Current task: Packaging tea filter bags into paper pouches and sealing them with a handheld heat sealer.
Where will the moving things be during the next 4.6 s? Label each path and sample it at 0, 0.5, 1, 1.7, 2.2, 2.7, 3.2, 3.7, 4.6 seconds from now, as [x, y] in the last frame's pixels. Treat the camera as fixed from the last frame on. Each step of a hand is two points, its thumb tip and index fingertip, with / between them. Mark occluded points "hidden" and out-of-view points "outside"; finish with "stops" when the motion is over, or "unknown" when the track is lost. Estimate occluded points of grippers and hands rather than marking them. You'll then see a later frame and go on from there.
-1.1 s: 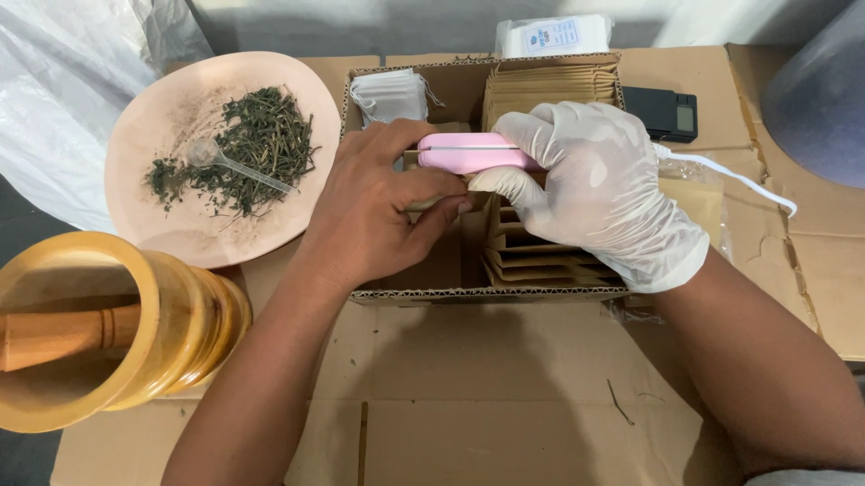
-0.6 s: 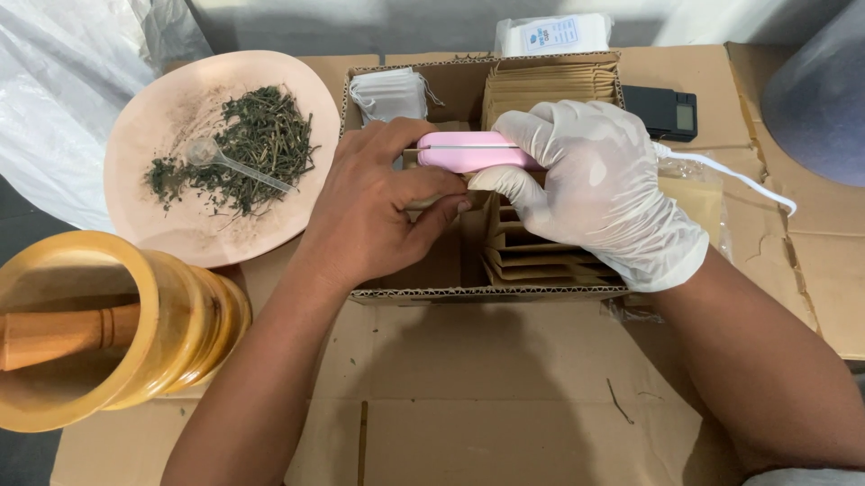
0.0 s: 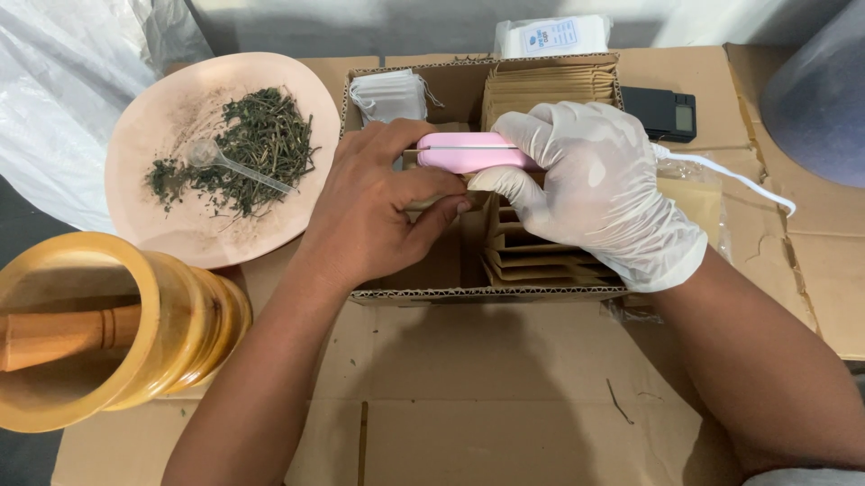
left hand: [461, 198]/[462, 195] [446, 188]/[405, 128] [440, 176]/[412, 168] [432, 175]/[411, 176] [423, 185]/[417, 178] [422, 182]/[418, 181] [455, 183]/[448, 133] [447, 172]/[438, 135] [453, 171]/[426, 112]
right hand: [475, 174]/[519, 155] [476, 169]/[522, 155] [481, 166]/[521, 150] [479, 170]/[530, 157] [471, 183]/[484, 99] [476, 174]/[484, 112] [467, 179]/[485, 130] [466, 172]/[486, 111] [467, 168]/[515, 149]

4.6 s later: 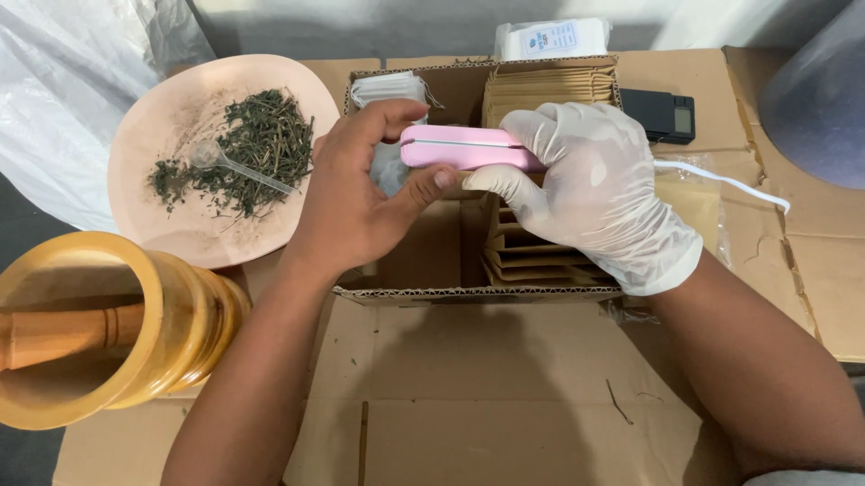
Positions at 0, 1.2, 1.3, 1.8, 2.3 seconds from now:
left hand: [454, 172]/[426, 114] [456, 168]/[443, 146] stops

